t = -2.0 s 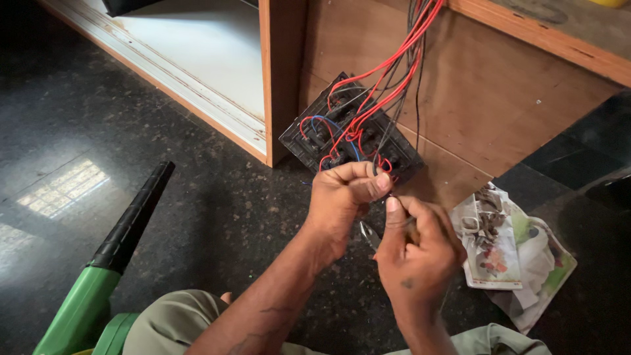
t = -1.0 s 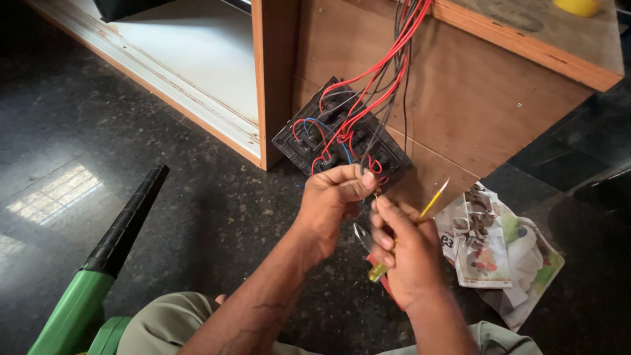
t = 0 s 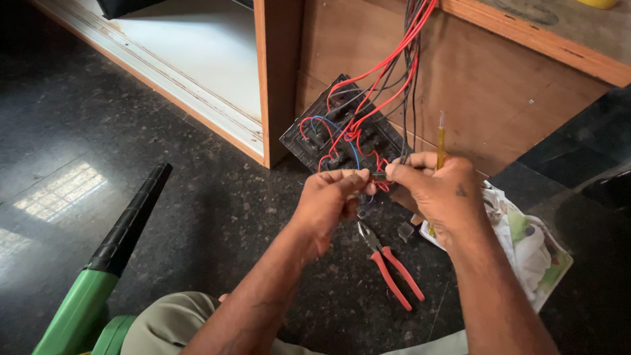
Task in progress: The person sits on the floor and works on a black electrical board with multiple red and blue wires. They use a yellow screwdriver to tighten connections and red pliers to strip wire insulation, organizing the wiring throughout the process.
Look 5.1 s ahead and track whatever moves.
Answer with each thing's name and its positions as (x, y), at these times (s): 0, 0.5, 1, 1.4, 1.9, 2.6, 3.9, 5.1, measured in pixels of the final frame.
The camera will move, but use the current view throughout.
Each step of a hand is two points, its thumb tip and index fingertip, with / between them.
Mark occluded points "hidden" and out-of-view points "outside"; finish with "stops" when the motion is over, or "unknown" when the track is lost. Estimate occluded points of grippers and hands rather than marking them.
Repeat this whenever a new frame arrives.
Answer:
black electrical switch board: (347, 140) (347, 140) (354, 142) (349, 163) (346, 170) (340, 172) (333, 164) (338, 161)
yellow screwdriver: (438, 174) (425, 167) (441, 161) (430, 155) (423, 152) (425, 153) (420, 161) (409, 158)
pair of black wires: (405, 136) (399, 139) (417, 130) (411, 127) (401, 126) (402, 125) (404, 122) (407, 116)
left hand: (365, 172)/(368, 189) (367, 177)/(360, 177) (339, 191)/(323, 181) (337, 172)/(353, 178) (292, 170)/(338, 158) (288, 170)/(330, 157) (283, 167)/(319, 149) (291, 164)/(329, 152)
right hand: (392, 168)/(393, 168) (381, 170)/(385, 168) (403, 154)/(414, 159) (398, 149)/(407, 156) (391, 148)/(401, 155) (388, 153)/(395, 154) (381, 161)/(396, 151) (383, 157)/(382, 161)

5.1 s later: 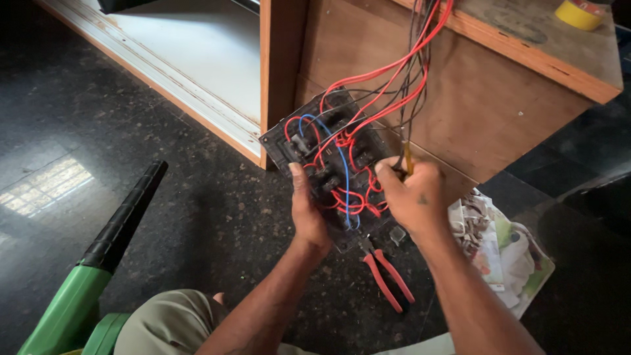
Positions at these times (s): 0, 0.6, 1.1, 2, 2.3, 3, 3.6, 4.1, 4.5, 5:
black electrical switch board: (337, 168) (333, 164) (335, 164) (350, 147) stops
yellow screwdriver: (408, 168) (402, 164) (418, 168) (439, 208) (427, 191) (324, 273) (350, 254) stops
red-handled pliers: (380, 265) (380, 265) (380, 265) (380, 265) (380, 265) (380, 265) (375, 263) (371, 280) (397, 239) (403, 227)
pair of black wires: (404, 126) (402, 118) (405, 128) (414, 141) (394, 142) (371, 142) (373, 144) (362, 143) stops
left hand: (291, 169)/(328, 158) (287, 168)/(321, 154) (290, 167)/(323, 153) (315, 169)/(281, 167) (371, 176)/(375, 159) (355, 178)/(352, 180) (361, 179)/(354, 184) (346, 174)/(341, 179) (349, 176)/(347, 178) (350, 175)/(346, 175)
right hand: (381, 165)/(379, 168) (375, 166)/(379, 165) (386, 171)/(384, 171) (412, 173)/(404, 178) (381, 177)/(380, 181) (324, 285)/(312, 282) (367, 288)/(384, 260) (366, 309)/(357, 296) (397, 269)/(404, 223) (404, 261)/(418, 207)

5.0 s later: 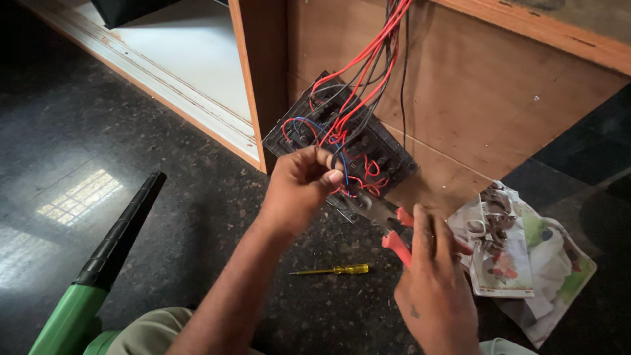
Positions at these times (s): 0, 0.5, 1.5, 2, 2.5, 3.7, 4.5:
red-handled pliers: (402, 232) (369, 264) (373, 274) (368, 258) (367, 248) (372, 246) (367, 250)
pair of black wires: (354, 136) (352, 135) (359, 141) stops
left hand: (343, 173)/(338, 174) (348, 177)/(339, 178) (357, 182)/(347, 182) (362, 184)/(348, 183) (367, 186)/(356, 185) (368, 187)/(360, 188) (364, 183)/(357, 182)
right hand: (411, 268)/(424, 206) (364, 279)/(356, 275) (376, 270)/(364, 281) (359, 265)/(344, 263) (353, 242)/(339, 273) (353, 238)/(338, 259) (349, 244)/(334, 252)

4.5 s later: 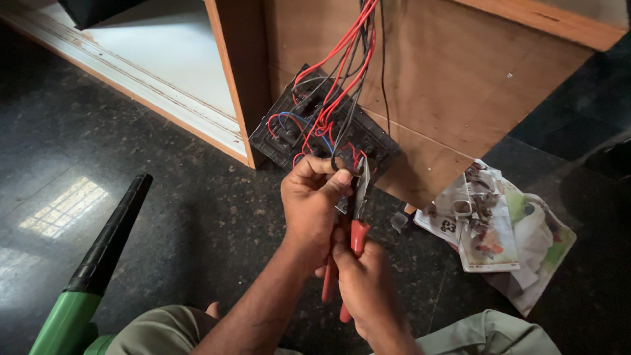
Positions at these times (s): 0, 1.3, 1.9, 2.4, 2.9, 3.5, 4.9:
red-handled pliers: (352, 235) (367, 238) (385, 238) (393, 236) (395, 240) (377, 250) (383, 262)
left hand: (348, 172)/(341, 171) (343, 168)/(330, 169) (341, 162)/(329, 165) (346, 170)/(335, 167) (343, 169)/(327, 167) (345, 172)/(334, 170) (343, 169)/(330, 172)
right hand: (337, 234)/(323, 242) (358, 227)/(343, 232) (381, 252)/(391, 218) (382, 250)/(393, 248) (381, 255)/(391, 256) (367, 256)/(377, 267) (377, 263)/(366, 272)

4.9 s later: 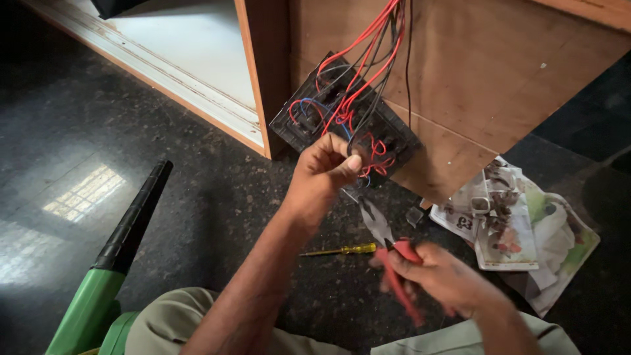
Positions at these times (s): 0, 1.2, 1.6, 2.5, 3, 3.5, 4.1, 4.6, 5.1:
black electrical switch board: (346, 124) (346, 124) (346, 124) (346, 124) (346, 124) (346, 124) (346, 124) (347, 125) (343, 137)
pair of black wires: (364, 120) (387, 132) (404, 115) (386, 121) (399, 116) (391, 119) (398, 118) (402, 110) (391, 100)
left hand: (359, 160)/(347, 162) (382, 179)/(378, 187) (366, 161)/(370, 168) (360, 159)/(358, 158) (345, 155)/(343, 161) (364, 152)/(363, 169) (369, 156)/(362, 175) (360, 180)/(335, 210) (307, 150)/(345, 160)
right hand: (390, 256)/(378, 265) (405, 151)/(380, 153) (396, 146)/(391, 151) (377, 161)/(376, 153) (391, 157)/(389, 147) (379, 159)/(376, 150) (386, 158)/(383, 150) (396, 140)/(400, 133) (391, 126)/(397, 126)

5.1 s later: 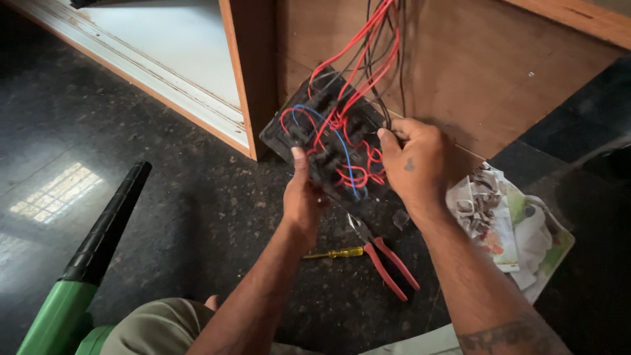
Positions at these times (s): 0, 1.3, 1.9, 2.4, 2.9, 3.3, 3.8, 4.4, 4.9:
black electrical switch board: (332, 140) (316, 159) (318, 159) (312, 155) (310, 148) (311, 149) (313, 150) (309, 145) (300, 140)
yellow screwdriver: (332, 254) (332, 254) (332, 254) (329, 257) (335, 258) (424, 212) (419, 142) (398, 140) (370, 129)
pair of black wires: (382, 104) (379, 106) (386, 104) (371, 93) stops
left hand: (295, 153)/(333, 163) (250, 155)/(299, 129) (247, 153)/(295, 123) (238, 152)/(283, 121) (237, 151)/(280, 121) (236, 153)/(282, 120) (237, 152)/(278, 118) (239, 151)/(279, 119) (240, 149)/(284, 121)
right hand: (381, 131)/(388, 130) (367, 148)/(371, 141) (371, 148)/(375, 137) (339, 264)/(343, 257) (346, 273)/(340, 262) (428, 229)/(433, 204) (419, 152)/(428, 126) (400, 148)/(407, 125) (367, 143)/(389, 115)

